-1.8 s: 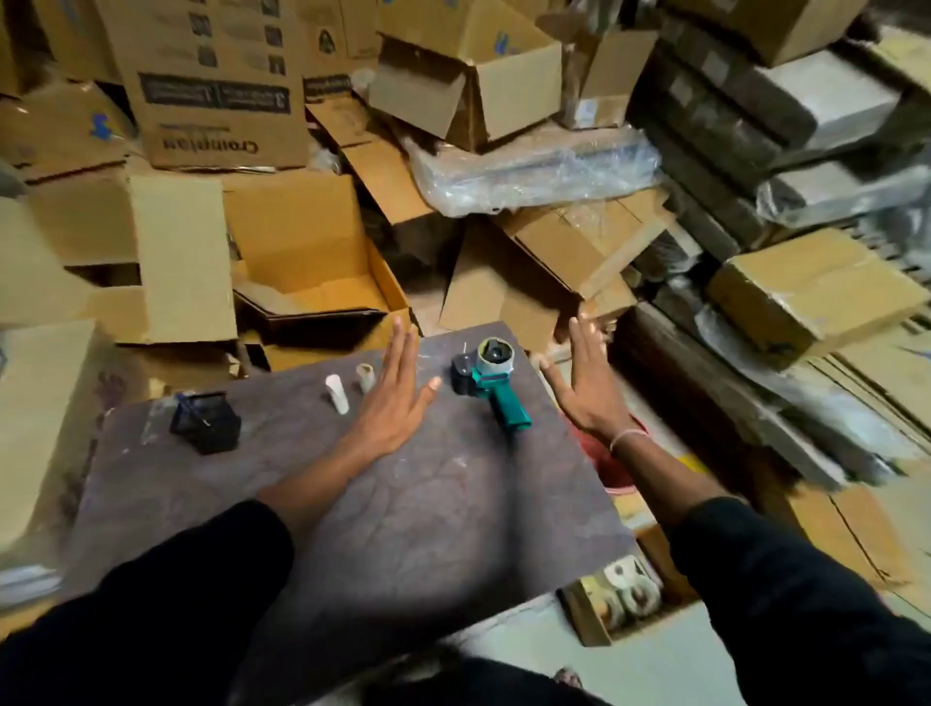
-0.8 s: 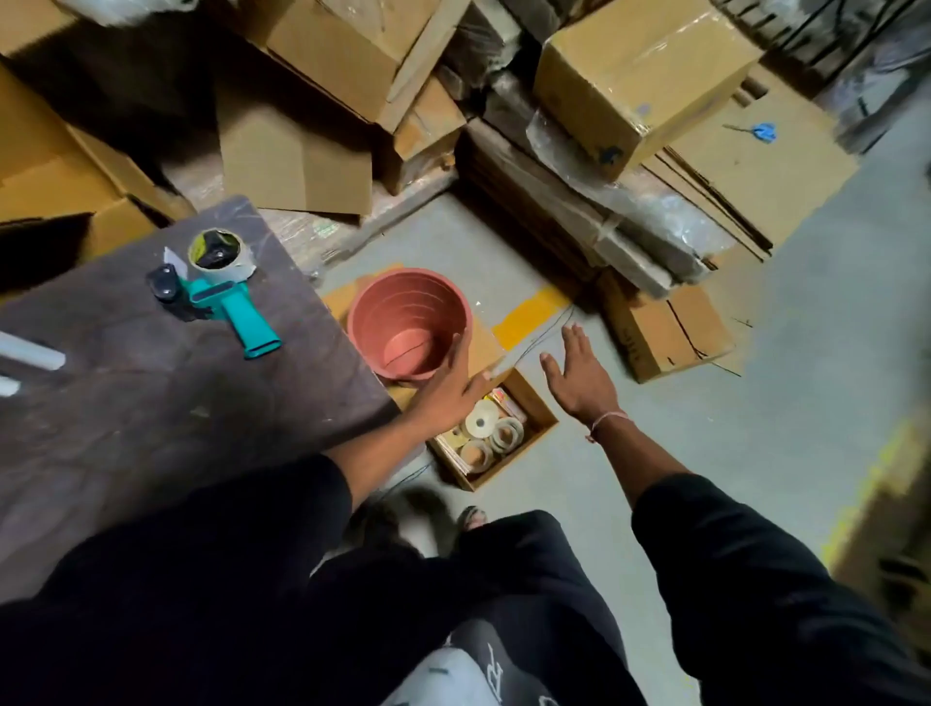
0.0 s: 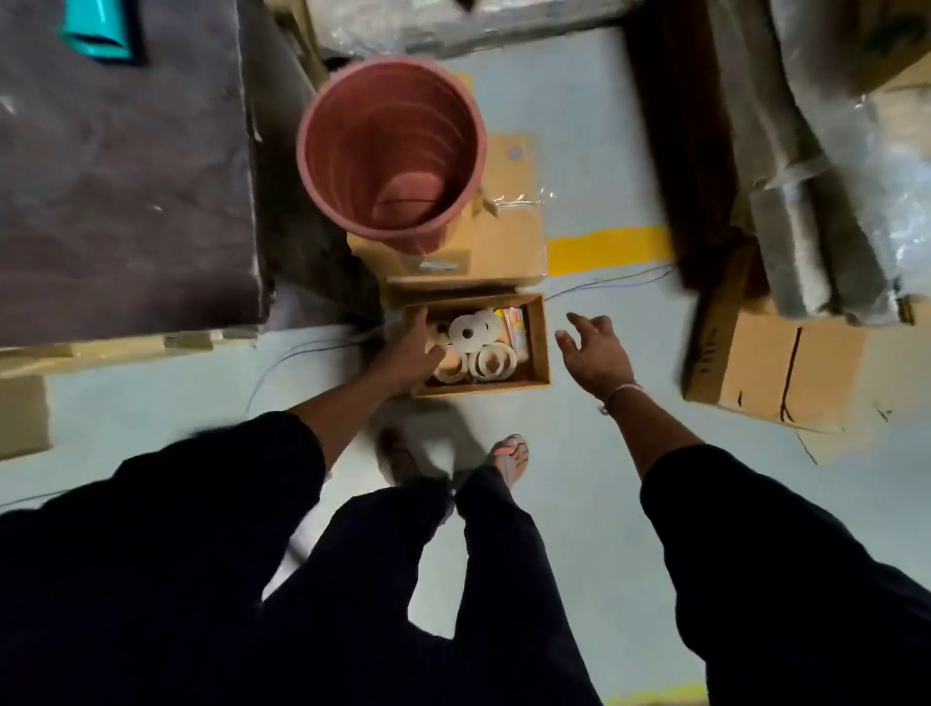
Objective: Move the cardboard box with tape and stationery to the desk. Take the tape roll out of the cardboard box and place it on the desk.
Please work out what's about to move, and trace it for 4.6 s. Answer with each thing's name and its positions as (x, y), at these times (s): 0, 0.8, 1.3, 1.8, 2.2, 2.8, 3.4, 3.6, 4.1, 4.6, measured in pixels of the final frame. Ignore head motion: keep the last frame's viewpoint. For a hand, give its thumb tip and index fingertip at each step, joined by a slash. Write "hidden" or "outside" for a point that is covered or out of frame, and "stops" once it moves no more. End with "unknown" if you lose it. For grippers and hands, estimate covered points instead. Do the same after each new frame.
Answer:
open cardboard box: (477, 346) (477, 344) (484, 351) (506, 365) (521, 376) (352, 314) outside outside outside outside
left hand: (446, 347)/(425, 301) (436, 325)/(425, 324) (418, 322)/(419, 333) (396, 367)/(386, 312) (336, 372)/(329, 316) outside outside outside outside outside
right hand: (561, 335)/(572, 319) (534, 336)/(535, 321) (552, 350)/(549, 323) (630, 373)/(618, 325) (728, 392)/(710, 288) (730, 280)/(665, 116) (154, 73)/(84, 12) outside outside outside

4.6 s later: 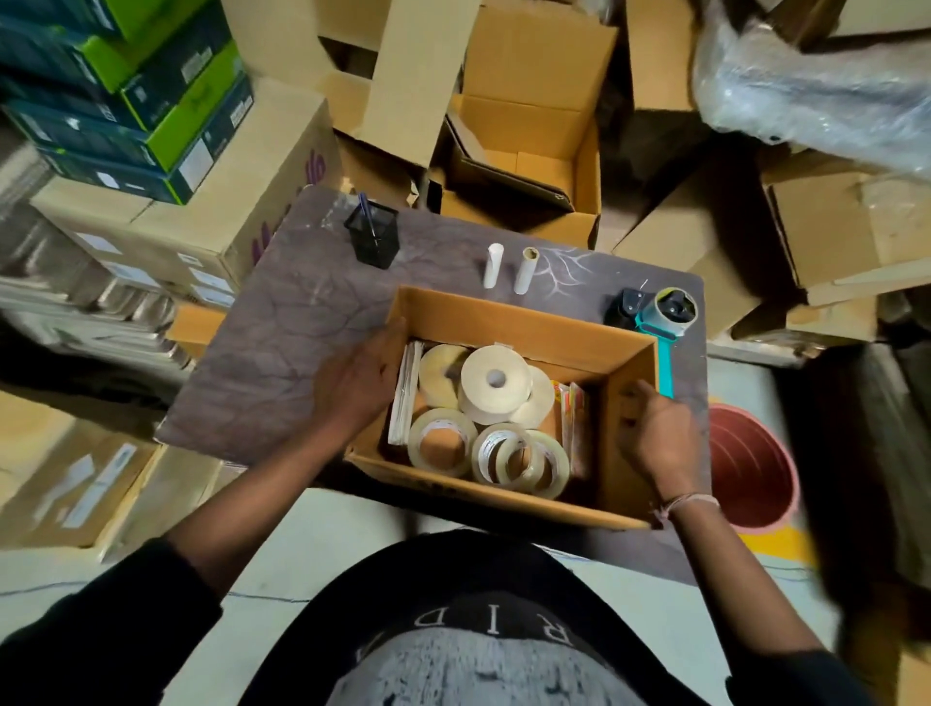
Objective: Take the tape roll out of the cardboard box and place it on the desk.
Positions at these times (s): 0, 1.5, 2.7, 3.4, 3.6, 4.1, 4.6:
yellowish label roll: (442, 374) (464, 395) (470, 380) (451, 226) (438, 245) (424, 281) (422, 282)
white label roll: (495, 381) (533, 383) (553, 392) (516, 223) (490, 244) (458, 289) (457, 288)
left hand: (396, 349)/(397, 321) (444, 398)/(485, 367) (461, 421)/(482, 344) (451, 246)/(445, 159) (441, 261)/(437, 196) (425, 299)/(419, 245) (417, 307)/(413, 248)
right hand: (626, 419)/(631, 388) (519, 420)/(550, 352) (535, 422)/(574, 351) (506, 255)/(546, 190) (477, 266)/(515, 212) (444, 301)/(492, 257) (448, 307)/(481, 290)

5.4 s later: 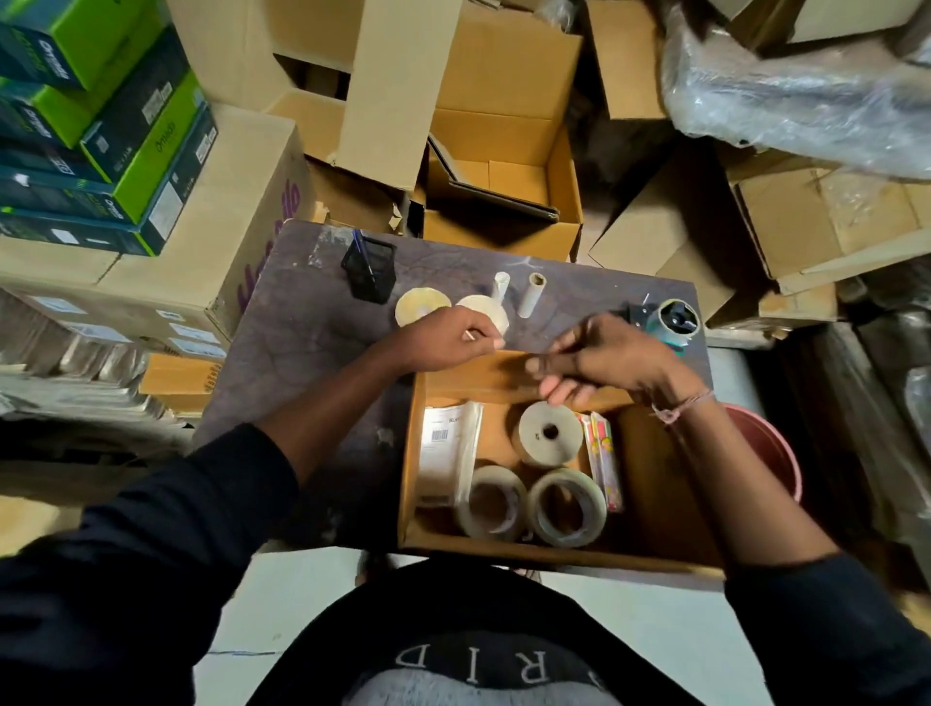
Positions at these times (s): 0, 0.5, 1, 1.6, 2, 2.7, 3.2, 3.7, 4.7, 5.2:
white label roll: (548, 434) (541, 429) (541, 416) (543, 324) (527, 332) (539, 331) stops
small white tube: (499, 287) (499, 287) (499, 287) (499, 287) (499, 287) (499, 287) (498, 287) (504, 288) (778, 368) (786, 464)
small white cardboard-core tube: (531, 296) (531, 296) (531, 296) (531, 296) (531, 296) (531, 296) (532, 291) (533, 291) (813, 379) (792, 480)
left hand: (498, 341)/(489, 351) (504, 346)/(485, 358) (502, 347)/(479, 357) (504, 346)/(478, 357) (504, 345)/(480, 352) (503, 305)/(493, 298) (503, 287)/(499, 271) (509, 288)/(508, 279) (791, 358)/(780, 345) (813, 409)/(803, 384)
right hand: (529, 368)/(543, 380) (515, 454)/(573, 415) (539, 431)/(569, 385) (526, 335)/(556, 317) (517, 331)/(555, 297) (558, 302)/(559, 294) (538, 291)/(537, 272) (543, 290)/(537, 276) (832, 373)/(838, 373) (845, 446)/(851, 430)

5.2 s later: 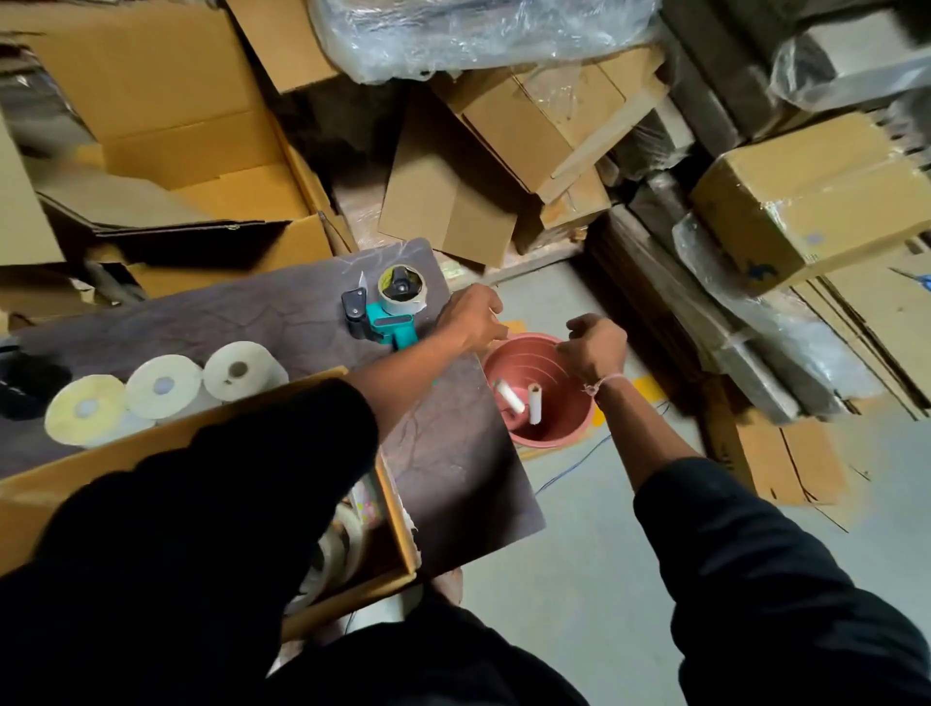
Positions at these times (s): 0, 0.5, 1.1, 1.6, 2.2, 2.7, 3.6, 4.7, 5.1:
clear tape roll: (233, 593) (233, 593) (233, 593) (230, 590) (233, 576) (128, 577) outside outside outside
thin clear tape roll: (320, 565) (320, 565) (320, 565) (328, 540) (314, 526) (279, 455) outside outside outside
clear tape roll: (345, 542) (345, 542) (345, 542) (345, 542) (326, 538) (287, 495) outside outside outside
left hand: (510, 334)/(499, 311) (342, 334)/(339, 326) (184, 446)/(190, 448) (224, 565)/(243, 528) (221, 556)/(235, 531) (101, 556)/(118, 536) outside outside outside
right hand: (560, 353)/(566, 333) (400, 328)/(400, 317) (279, 522)/(287, 507) (307, 514)/(304, 484) (280, 510)/(292, 482) (274, 470)/(266, 456) outside outside outside

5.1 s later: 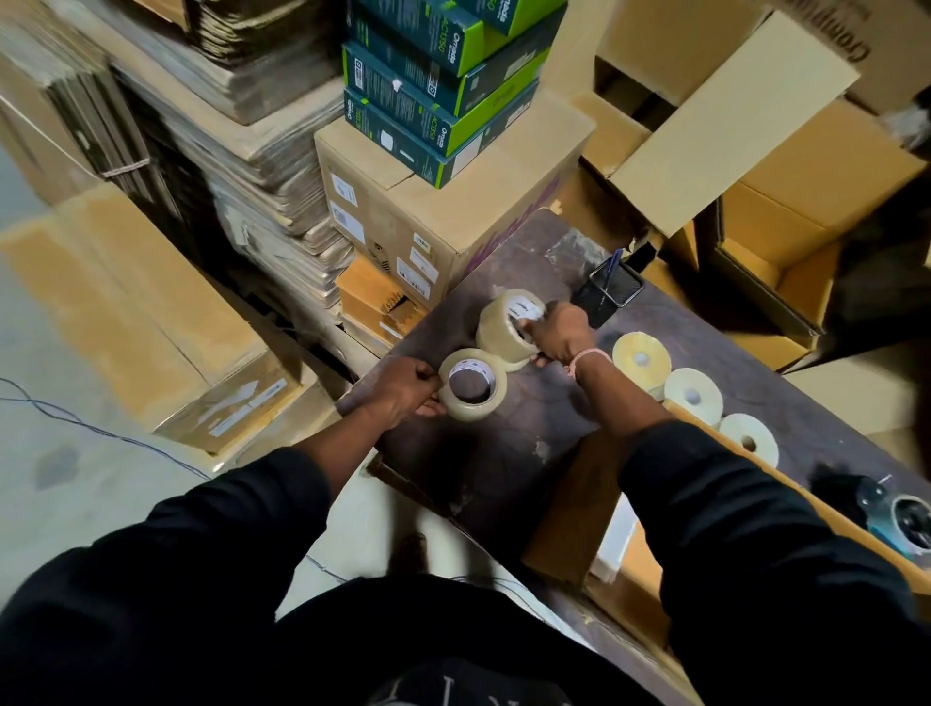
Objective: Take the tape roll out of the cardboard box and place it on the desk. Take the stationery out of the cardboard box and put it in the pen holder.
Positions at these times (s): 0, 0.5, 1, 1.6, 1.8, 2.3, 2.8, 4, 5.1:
thin clear tape roll: (512, 325) (496, 348) (505, 351) stops
plastic pen packet with yellow tab: (785, 624) (785, 624) (785, 624) (741, 610) (738, 602) (741, 610) (783, 637) (762, 492) (742, 477)
bunch of coloured pens: hidden hidden hidden hidden hidden hidden (800, 669) (793, 496) (767, 482)
left hand: (442, 381)/(439, 386) (454, 351)/(449, 341) (650, 382)/(663, 373) (736, 561)/(722, 540) (731, 564)/(713, 542) (729, 558)/(709, 531) (755, 567)/(749, 553) (732, 509)/(764, 509) (716, 495)/(716, 476)
right hand: (516, 322)/(533, 333) (538, 344)/(532, 359) (725, 444)/(717, 468) (748, 576)/(760, 568) (742, 574)/(779, 571) (743, 597)/(737, 585) (788, 634)/(762, 598) (876, 500)/(926, 487) (835, 510)/(820, 479)

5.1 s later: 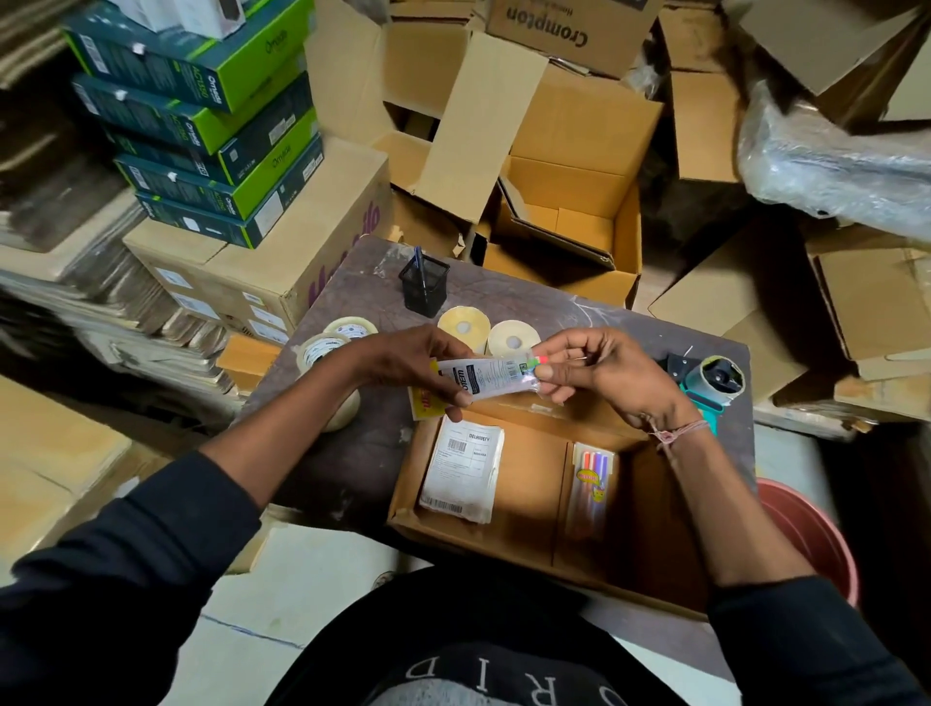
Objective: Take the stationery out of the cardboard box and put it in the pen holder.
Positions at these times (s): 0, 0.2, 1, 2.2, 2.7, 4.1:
plastic pen packet with yellow tab: (483, 380) (487, 382) (394, 362) (347, 328) (364, 306) (337, 283)
bunch of coloured pens: (499, 376) (503, 377) (418, 354) (449, 288) (390, 292) (414, 268)
left hand: (465, 401)/(474, 388) (471, 402)/(482, 385) (379, 373)/(399, 369) (337, 337)/(361, 283) (343, 249)/(373, 298) (334, 250)/(329, 283)
right hand: (544, 376)/(532, 358) (545, 373)/(535, 356) (446, 360)/(437, 334) (484, 297)/(491, 281) (425, 303)/(432, 286) (398, 292)/(402, 284)

